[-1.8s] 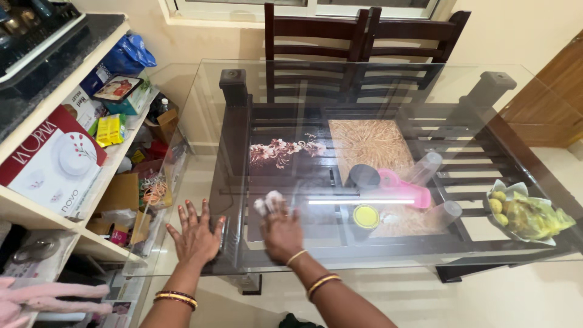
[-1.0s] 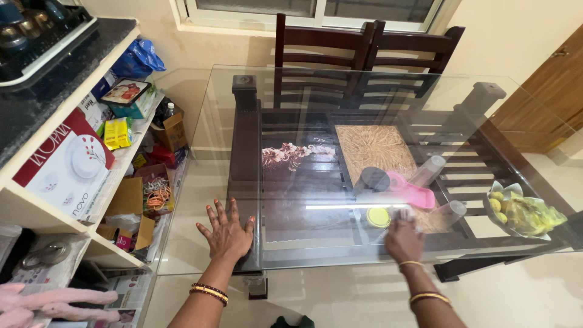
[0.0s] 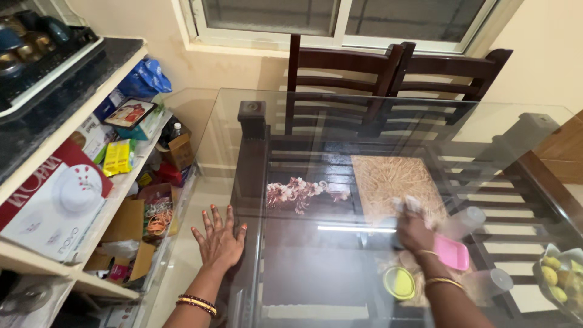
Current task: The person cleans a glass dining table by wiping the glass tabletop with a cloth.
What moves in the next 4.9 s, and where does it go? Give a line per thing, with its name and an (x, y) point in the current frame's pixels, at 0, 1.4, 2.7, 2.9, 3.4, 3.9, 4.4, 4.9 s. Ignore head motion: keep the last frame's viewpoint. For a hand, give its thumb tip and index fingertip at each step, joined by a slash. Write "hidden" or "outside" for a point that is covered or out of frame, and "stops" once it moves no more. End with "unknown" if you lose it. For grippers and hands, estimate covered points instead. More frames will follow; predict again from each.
small white cloth: (409, 206) (414, 145) (335, 168) (413, 168) (320, 145) (344, 173) (372, 193) (357, 200)
left hand: (244, 227)/(228, 206) (271, 174)/(263, 157) (278, 175)/(263, 158) (279, 179)/(267, 162) (279, 175)/(266, 162) (274, 171)/(265, 160) (284, 190)/(268, 169) (291, 206)/(280, 185)
right hand: (399, 217)/(404, 197) (400, 147)/(410, 142) (345, 183)/(329, 171) (407, 177)/(410, 167) (314, 154)/(315, 146) (353, 193)/(343, 176) (368, 216)/(365, 195) (361, 227)/(354, 205)

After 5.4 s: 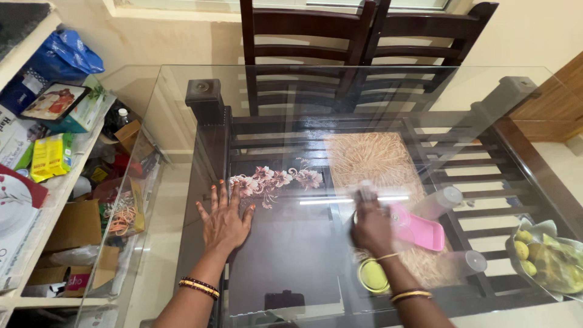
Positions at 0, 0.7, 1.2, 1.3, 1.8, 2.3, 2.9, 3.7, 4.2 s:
small white cloth: (366, 190) (402, 217) (301, 257) (277, 271) (433, 266) (337, 271) (430, 311) outside (534, 297)
left hand: (252, 206)/(236, 183) (249, 231)/(226, 205) (243, 279)/(221, 248) (242, 286)/(220, 254) (233, 311)/(209, 276) (236, 307)/(214, 273) (233, 301)/(217, 271) (235, 296)/(219, 266) (227, 294)/(209, 271)
right hand: (356, 216)/(359, 191) (397, 232)/(399, 211) (302, 282)/(295, 252) (278, 302)/(274, 274) (417, 275)/(425, 257) (333, 298)/(332, 269) (419, 327)/(416, 298) outside (523, 308)/(521, 286)

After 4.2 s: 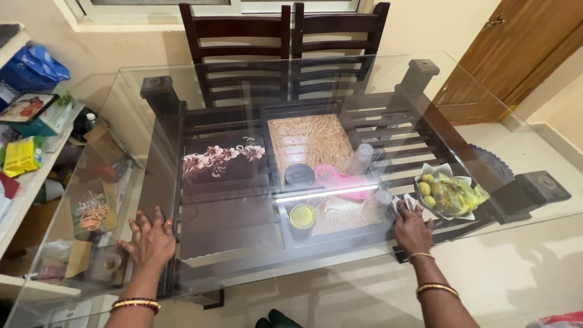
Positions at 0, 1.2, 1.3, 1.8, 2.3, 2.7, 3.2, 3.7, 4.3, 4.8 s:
small white cloth: (406, 206) (435, 198) (431, 205) (347, 241) (301, 250) (337, 204) (459, 172) (462, 170) (459, 173) (349, 165)
left hand: (169, 220)/(156, 206) (280, 231)/(270, 209) (280, 230)/(270, 209) (279, 231)/(269, 210) (280, 230)/(269, 209) (279, 228)/(269, 207) (272, 227)/(258, 206) (324, 197)/(285, 192) (376, 202)/(366, 180) (286, 172)/(260, 161)
right hand: (398, 214)/(400, 202) (427, 207)/(430, 193) (423, 213)/(427, 199) (336, 255)/(339, 234) (305, 269)/(296, 249) (336, 221)/(329, 204) (452, 181)/(450, 170) (453, 179)/(456, 168) (447, 181)/(453, 169) (341, 177)/(342, 162)

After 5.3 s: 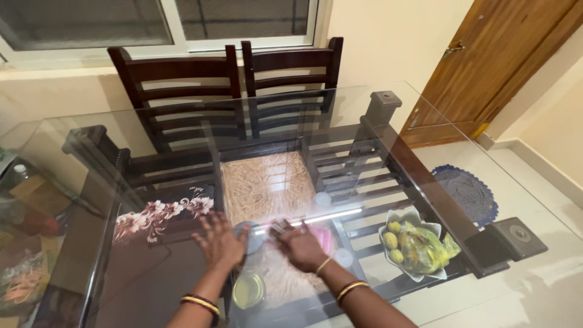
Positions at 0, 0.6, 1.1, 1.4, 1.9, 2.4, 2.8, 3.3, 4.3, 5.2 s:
small white cloth: (278, 231) (417, 183) (245, 185) (219, 189) (360, 133) (347, 124) (235, 132) (340, 116) (322, 182) (434, 240)
left hand: (247, 225)/(218, 211) (307, 227)/(307, 207) (198, 197)/(178, 193) (174, 203)/(145, 200) (288, 167)/(273, 151) (230, 150)/(212, 141) (222, 151)/(211, 140) (222, 153)/(212, 143) (309, 200)/(303, 183) (309, 212)/(301, 193)
right hand: (278, 245)/(270, 229) (403, 183)/(417, 177) (254, 203)/(238, 190) (231, 200)/(218, 197) (356, 138)/(357, 130) (338, 127)/(342, 126) (237, 138)/(232, 132) (337, 122)/(338, 116) (318, 196)/(317, 183) (422, 241)/(430, 235)

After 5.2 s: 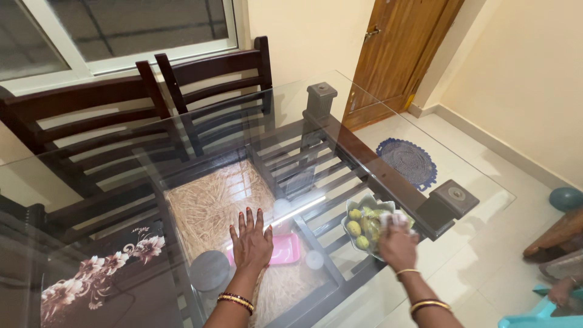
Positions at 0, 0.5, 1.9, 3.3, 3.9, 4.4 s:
small white cloth: (394, 221) (297, 224) hidden (405, 133) (318, 131) (304, 109)
left hand: (270, 228)/(258, 208) (267, 225)/(256, 208) (331, 196)/(314, 180) (313, 162)/(297, 151) (309, 155)/(293, 146) (307, 159)/(291, 147)
right hand: (383, 226)/(389, 217) (300, 240)/(287, 228) (352, 216)/(341, 203) (402, 141)/(403, 130) (312, 143)/(306, 131) (304, 119)/(296, 110)

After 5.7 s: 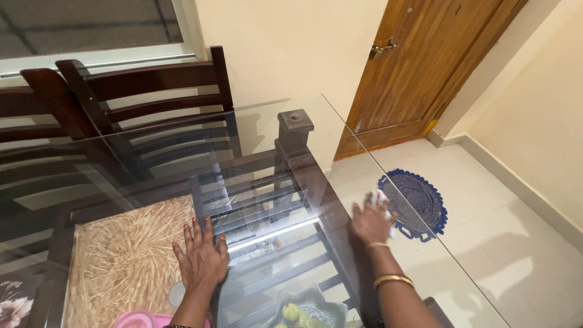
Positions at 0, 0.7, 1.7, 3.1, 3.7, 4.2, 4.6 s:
small white cloth: (380, 204) (277, 228) (303, 286) outside outside outside outside
left hand: (221, 238)/(205, 217) (219, 240)/(206, 220) (236, 312)/(224, 282) outside/(231, 315) outside/(227, 318) outside outside
right hand: (355, 204)/(370, 192) (274, 252)/(270, 225) (285, 306)/(292, 274) outside/(393, 316) outside outside outside

